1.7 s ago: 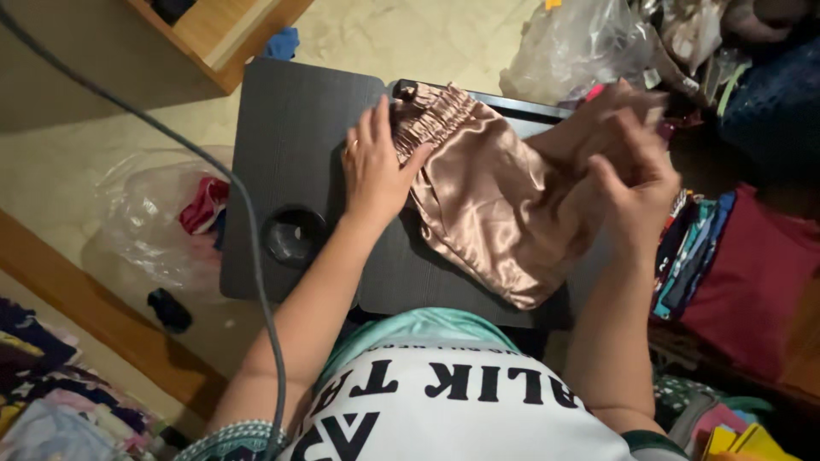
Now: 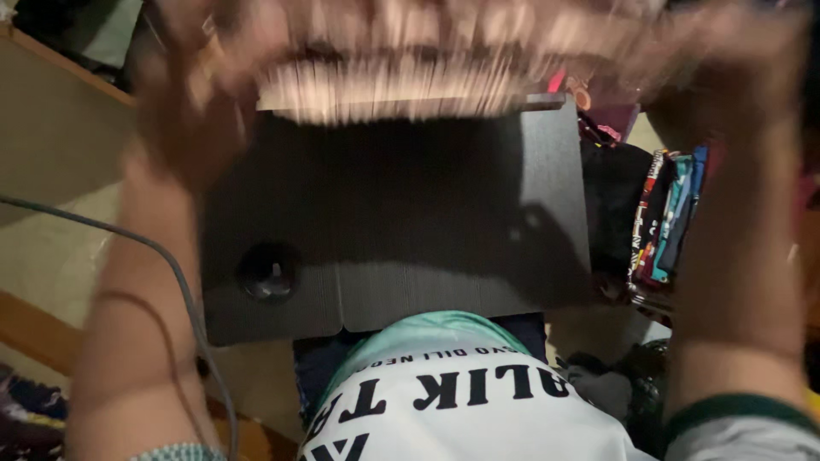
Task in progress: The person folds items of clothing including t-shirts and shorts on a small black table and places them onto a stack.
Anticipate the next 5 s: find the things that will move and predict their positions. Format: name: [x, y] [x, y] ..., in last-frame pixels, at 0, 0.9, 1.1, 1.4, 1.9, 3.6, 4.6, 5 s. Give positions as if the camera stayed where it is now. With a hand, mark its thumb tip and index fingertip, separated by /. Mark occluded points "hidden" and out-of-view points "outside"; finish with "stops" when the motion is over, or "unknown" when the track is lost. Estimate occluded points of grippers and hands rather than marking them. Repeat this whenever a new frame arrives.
rose-gold satin shorts: [423, 51] [394, 192] [399, 190] [434, 197] [351, 201] [399, 47] [405, 207] [470, 207]
right hand: [649, 77]/[647, 53] [561, 162]/[575, 150] [579, 162]/[591, 172] [644, 169]/[650, 139] [372, 19]/[359, 31] outside [469, 188]/[475, 157] [528, 199]/[519, 147]

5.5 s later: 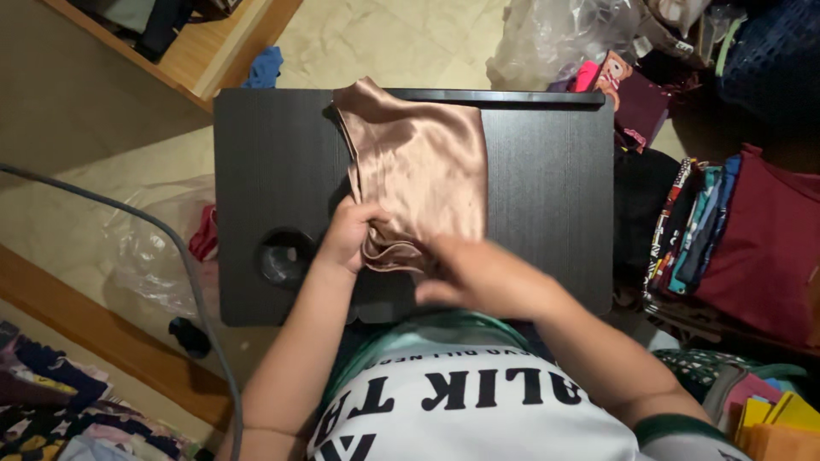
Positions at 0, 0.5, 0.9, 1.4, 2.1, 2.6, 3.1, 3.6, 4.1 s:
rose-gold satin shorts: [420, 173] [415, 187] [491, 196] [729, 237] [662, 211] [691, 205] [627, 206] stops
hot pink shorts with white trim: [204, 233] [204, 233] [204, 233] [204, 233] [204, 233] [204, 233] [204, 233] [204, 233] [126, 243]
left hand: [386, 213]/[392, 203] [395, 195]/[341, 156] [485, 188]/[479, 166] [726, 213]/[711, 175] [686, 184]/[653, 147] [693, 176]/[682, 132] [469, 143]/[498, 100] [194, 217]/[198, 208] [171, 225]/[176, 217]
right hand: [416, 297]/[413, 244] [462, 234]/[485, 229] [541, 246]/[528, 222] [755, 278]/[750, 255] [633, 254]/[637, 242] [683, 273]/[660, 263] [617, 156]/[601, 121] [270, 188]/[259, 186] [260, 210]/[256, 210]

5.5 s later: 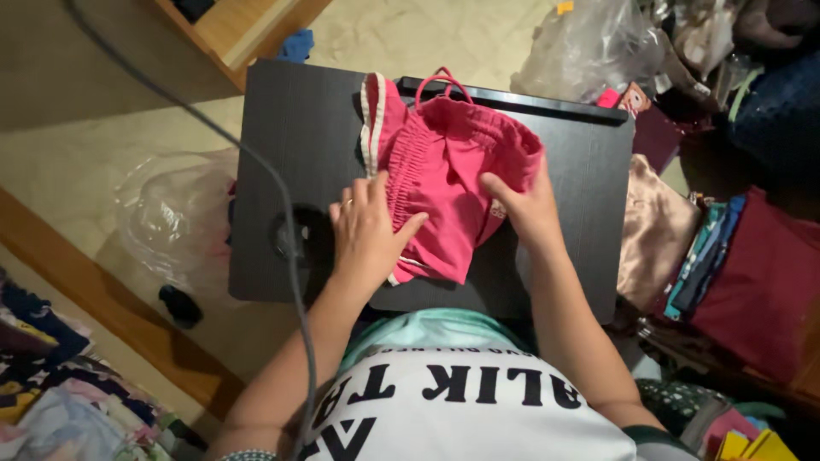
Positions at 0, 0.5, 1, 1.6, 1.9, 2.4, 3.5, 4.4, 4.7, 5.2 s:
hot pink shorts with white trim: [446, 186] [546, 113] [506, 58] [457, 137] [460, 141] [463, 137] stops
left hand: [418, 219]/[385, 176] [396, 134]/[414, 102] [326, 65]/[338, 66] [435, 205]/[453, 196] [438, 166]/[445, 162] [454, 160]/[456, 159] [461, 176]/[464, 167] [472, 195]/[468, 187] [466, 185]/[462, 173] [472, 179]/[476, 162]

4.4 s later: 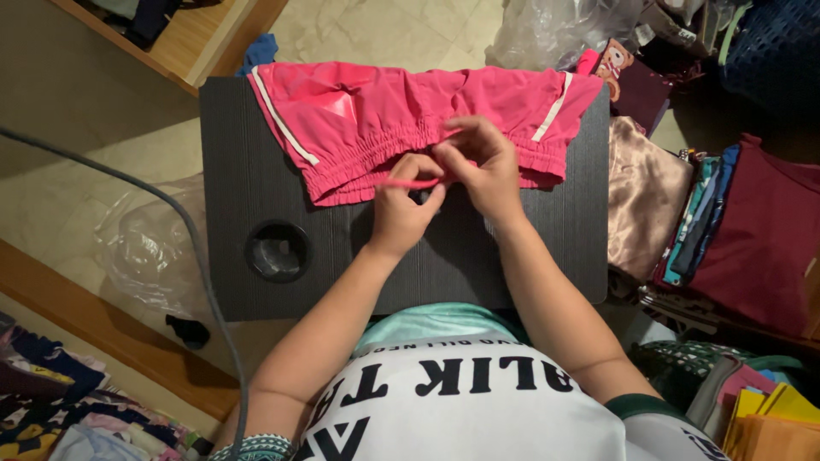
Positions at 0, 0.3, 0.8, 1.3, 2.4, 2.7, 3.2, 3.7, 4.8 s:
hot pink shorts with white trim: [423, 120] [421, 118] [425, 117] [424, 119] [425, 120] [425, 120] [427, 133] [440, 168] [370, 178]
left hand: [441, 181]/[436, 173] [431, 172]/[425, 160] [437, 165]/[438, 147] [434, 160]/[422, 158] [377, 143]/[363, 145] [385, 195]/[377, 175] [313, 208]/[322, 184] [393, 259]/[383, 238] [311, 212]/[294, 173]
right hand: [445, 148]/[448, 130] [442, 172]/[431, 147] [440, 165]/[435, 140] [444, 159]/[441, 143] [489, 157]/[498, 167] [493, 168]/[498, 167] [556, 189]/[538, 169] [572, 211]/[604, 199] [388, 302]/[366, 262]

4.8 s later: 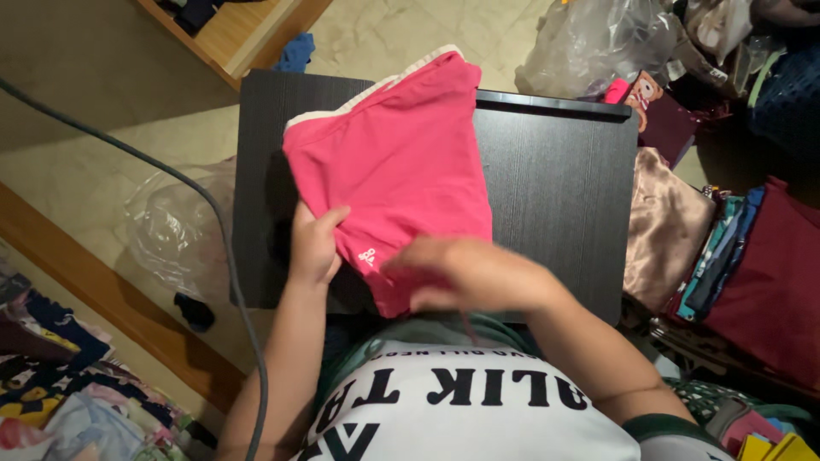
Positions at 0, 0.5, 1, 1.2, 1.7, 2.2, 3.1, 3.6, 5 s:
hot pink shorts with white trim: [404, 179] [412, 172] [461, 6] [491, 111] [460, 167] [465, 143] [481, 161] [645, 264] [712, 256]
left hand: [344, 206]/[331, 167] [366, 191]/[338, 192] [398, 36]/[387, 1] [400, 168]/[414, 145] [386, 208]/[406, 199] [388, 169]/[351, 128] [458, 173]/[423, 132] [627, 236]/[630, 235] [703, 288]/[687, 244]
right hand: [416, 302]/[398, 260] [466, 153]/[485, 144] outside [550, 162]/[553, 117] [540, 203]/[530, 186] [539, 136]/[596, 52] [500, 150]/[569, 117] [787, 314]/[691, 245] [699, 314]/[690, 299]

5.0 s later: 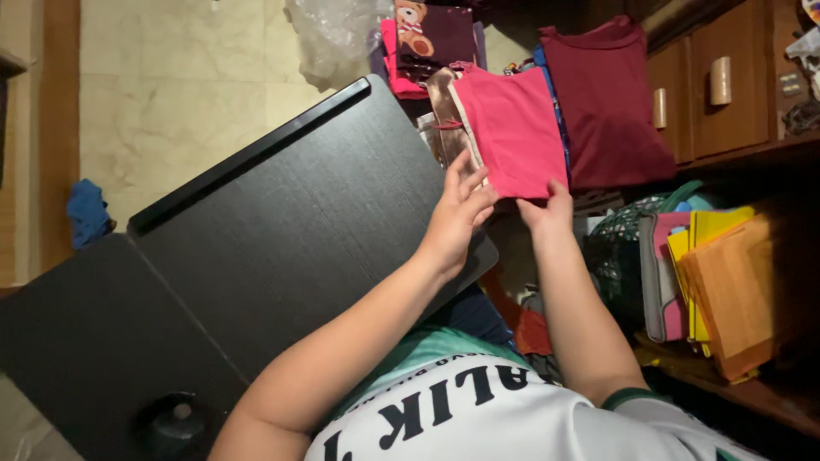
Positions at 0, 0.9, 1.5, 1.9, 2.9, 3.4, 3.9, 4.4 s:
hot pink shorts with white trim: [512, 132] [409, 205] stops
blue shorts: hidden hidden [135, 428] [139, 427] outside outside [94, 312] [195, 299]
light pink and maroon clothes bundle: hidden hidden hidden hidden outside outside [5, 410] outside
left hand: [490, 190]/[467, 153] outside [146, 439]/[145, 434] [138, 449]/[137, 448] outside outside [10, 450]/outside [85, 365]/[82, 304]
right hand: [550, 175]/[539, 166] outside outside outside outside outside [101, 289]/[92, 267] [183, 249]/[175, 207]

